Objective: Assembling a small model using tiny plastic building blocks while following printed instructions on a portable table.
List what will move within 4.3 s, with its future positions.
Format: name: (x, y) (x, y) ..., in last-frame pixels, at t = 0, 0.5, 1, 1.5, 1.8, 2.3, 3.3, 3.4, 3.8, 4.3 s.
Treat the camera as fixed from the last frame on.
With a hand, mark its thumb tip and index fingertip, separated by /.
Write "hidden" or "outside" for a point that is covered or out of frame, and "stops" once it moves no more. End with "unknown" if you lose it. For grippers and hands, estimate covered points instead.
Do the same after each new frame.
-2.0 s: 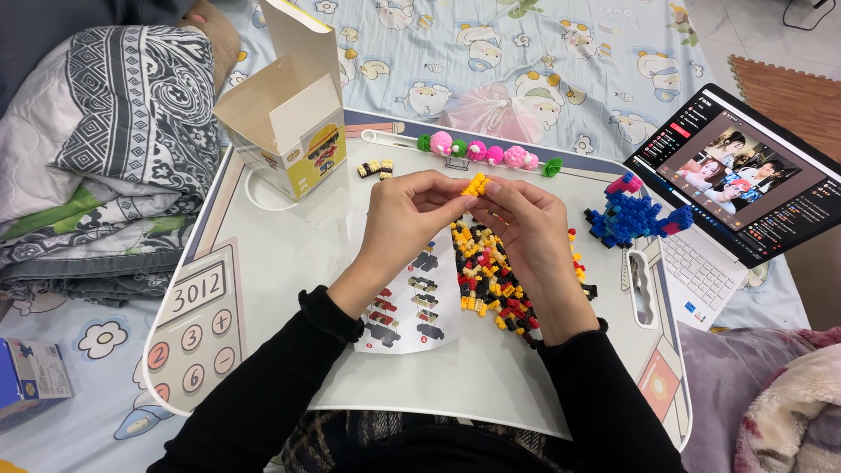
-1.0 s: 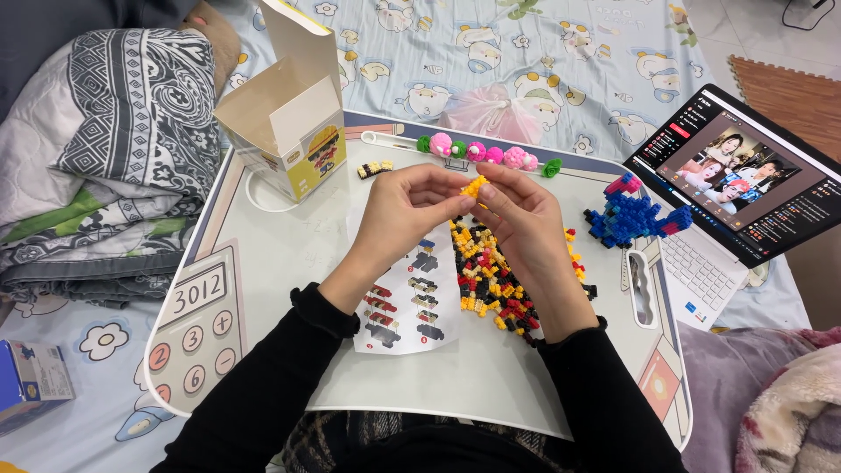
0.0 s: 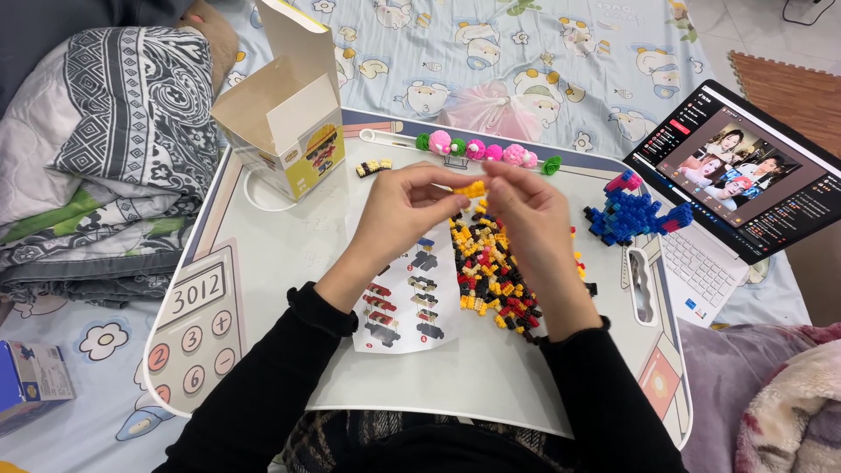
yellow block assembly: (470, 191) (446, 174) (445, 173) (451, 177) stops
left hand: (470, 201)/(475, 177) (456, 188)/(452, 156) (457, 185)/(449, 163) (461, 189)/(455, 169) stops
right hand: (489, 183)/(488, 166) (490, 202)/(486, 197) (499, 166)/(493, 164) (560, 218)/(557, 214) (587, 239)/(580, 227) (577, 229)/(570, 213) (561, 294)/(554, 274) (551, 304)/(547, 274) (549, 284)/(541, 270) (525, 296)/(518, 287)

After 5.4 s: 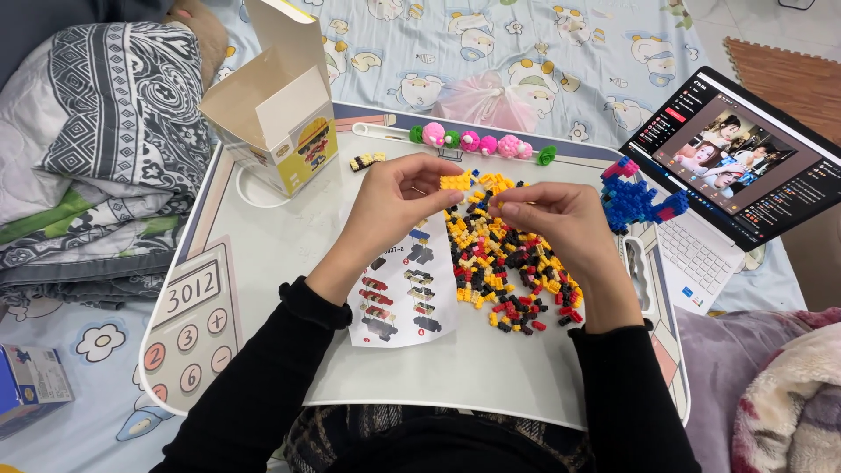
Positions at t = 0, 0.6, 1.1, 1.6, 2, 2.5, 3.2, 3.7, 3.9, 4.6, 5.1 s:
yellow block assembly: (455, 183) (461, 183) (462, 186) (462, 186) (462, 185) (462, 184) (468, 197) (466, 208) (460, 200) (455, 188) (451, 180)
tiny yellow brick: (494, 206) (485, 174) (482, 176) (480, 176) (479, 176) (479, 174) hidden hidden hidden hidden hidden
left hand: (463, 195)/(463, 166) (468, 197)/(466, 169) (466, 196)/(467, 171) (465, 195)/(466, 172) (463, 196)/(465, 173) (463, 193)/(464, 172) (473, 208)/(475, 188) (479, 224)/(481, 193) (474, 211)/(474, 188) (462, 197)/(457, 186) (456, 190)/(455, 175)
right hand: (498, 211)/(495, 196) (487, 176)/(479, 163) (493, 180)/(482, 170) (491, 178)/(480, 166) (490, 179)/(480, 167) (491, 177)/(480, 165) (484, 194)/(484, 167) (472, 212)/(478, 174) (514, 195)/(519, 186) (504, 289)/(503, 272) (514, 244)/(520, 232)

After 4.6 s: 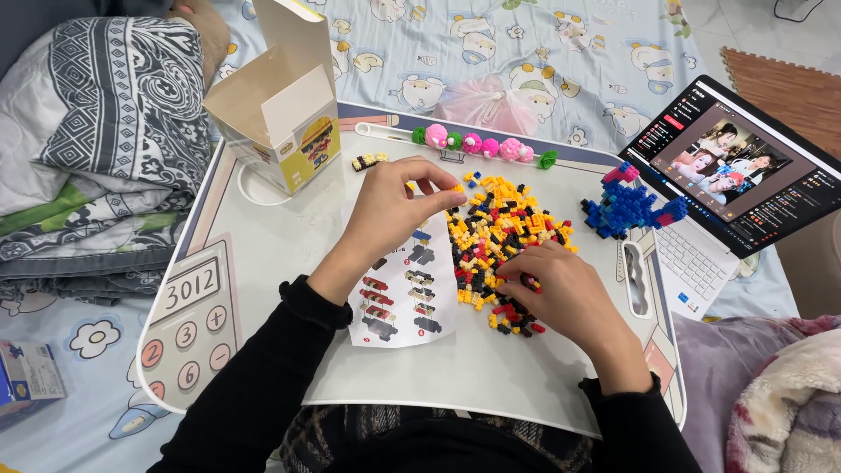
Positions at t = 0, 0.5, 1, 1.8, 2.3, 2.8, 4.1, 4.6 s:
yellow block assembly: (457, 189) (454, 182) (460, 184) (469, 189) (478, 194) (477, 195) (469, 182) (488, 170)
tiny yellow brick: hidden (520, 234) (504, 196) (491, 189) (486, 190) hidden hidden hidden
left hand: (464, 198)/(460, 187) (459, 192)/(457, 177) (454, 182)/(454, 163) (472, 205)/(474, 169) (475, 218)/(478, 176) (474, 219)/(476, 182) (459, 193)/(462, 170) (370, 166)/(369, 152)
right hand: (504, 291)/(503, 274) (515, 246)/(521, 234) (508, 197)/(503, 188) (497, 194)/(493, 183) (495, 189)/(484, 184) (493, 190)/(482, 187) (470, 186)/(475, 158) (483, 189)/(496, 152)

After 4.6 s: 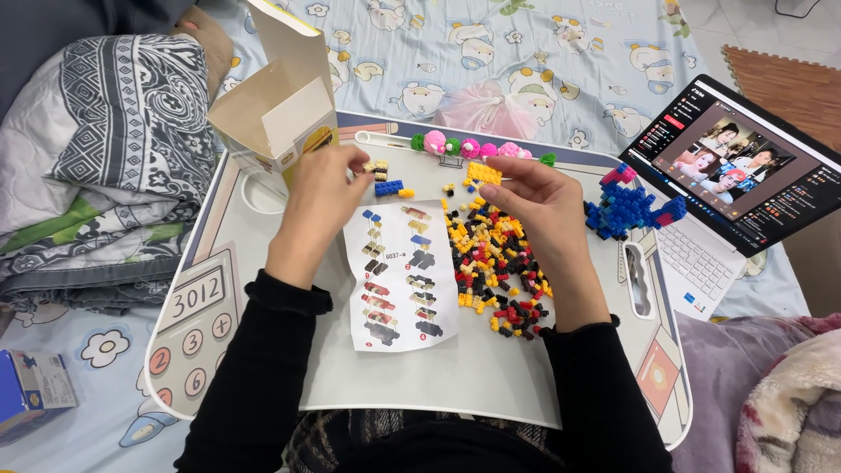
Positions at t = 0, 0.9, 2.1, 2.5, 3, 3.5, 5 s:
yellow block assembly: (484, 173) (490, 171) (493, 168) (461, 184) (458, 179) (456, 177) (467, 208)
flat blue block assembly: (389, 188) (410, 159) (439, 172) (442, 183) (444, 183) (449, 184) (465, 197)
left hand: (368, 173)/(367, 159) (413, 174)/(409, 150) (438, 185)/(436, 155) (453, 202)/(453, 167) (453, 201)/(453, 169) (457, 195)/(456, 156) (464, 222)/(462, 188)
right hand: (479, 192)/(491, 156) (493, 181)/(499, 157) (506, 178)/(506, 157) (466, 195)/(475, 167) (463, 186)/(472, 161) (461, 181)/(465, 168) (473, 213)/(473, 181)

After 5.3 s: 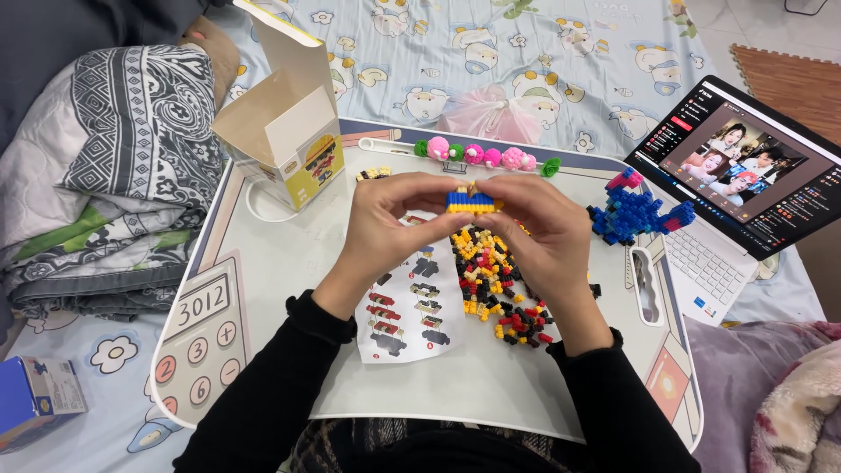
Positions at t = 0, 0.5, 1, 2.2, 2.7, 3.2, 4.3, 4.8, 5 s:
yellow block assembly: (470, 209) (478, 190) (482, 203) (427, 165) (414, 167) (403, 192) stops
flat blue block assembly: (469, 200) (475, 199) (472, 203) (428, 171) hidden hidden hidden hidden hidden
printed instruction sheet: (409, 289) (409, 289) (409, 289) (409, 289) (409, 289) (412, 284) (397, 303) (377, 307) (354, 305)
pile of tiny loose blocks: (498, 277) (498, 277) (498, 277) (498, 277) (498, 277) (498, 277) (498, 277) (498, 277) (526, 256)
left hand: (468, 221)/(464, 186) (474, 222)/(480, 179) (477, 226)/(485, 187) (440, 184)/(429, 155) (417, 178)/(408, 159) (396, 198)/(401, 181) (428, 240)/(431, 227) (387, 225)/(400, 237) (381, 230)/(396, 236)
right hand: (481, 215)/(484, 183) (484, 219)/(494, 183) (483, 220)/(496, 198) (513, 188)/(510, 198) (458, 246)/(453, 240) (449, 254)/(446, 242) (443, 277)/(442, 263) (445, 263)/(430, 245) (414, 285)/(400, 260)

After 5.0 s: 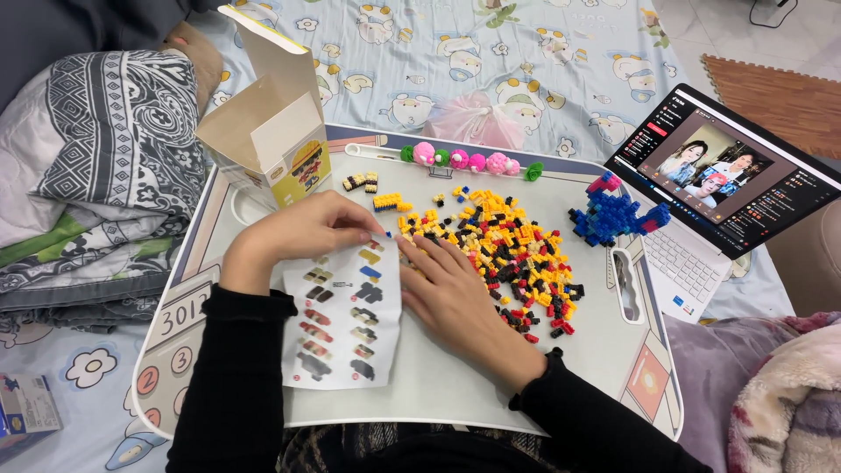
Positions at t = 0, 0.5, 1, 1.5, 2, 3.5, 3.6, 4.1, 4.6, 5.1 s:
printed instruction sheet: (340, 310) (339, 312) (340, 314) (347, 310) (364, 310) (372, 318) stops
pile of tiny loose blocks: (507, 258) (514, 257) (506, 260) (483, 272) (487, 264) stops
left hand: (367, 235)/(381, 241) (364, 242)/(381, 245) (367, 244)/(385, 247) (378, 241)/(391, 236) (386, 239)/(396, 232) (392, 245)/(404, 237) stops
right hand: (400, 289)/(386, 264) (391, 261)/(383, 242) (399, 258)/(391, 243) (439, 221)/(436, 197) (504, 217)/(500, 196) (570, 292)/(573, 266) (562, 283)/(565, 256) (610, 258)/(580, 248) (557, 240)/(545, 225) (554, 227)/(542, 215)

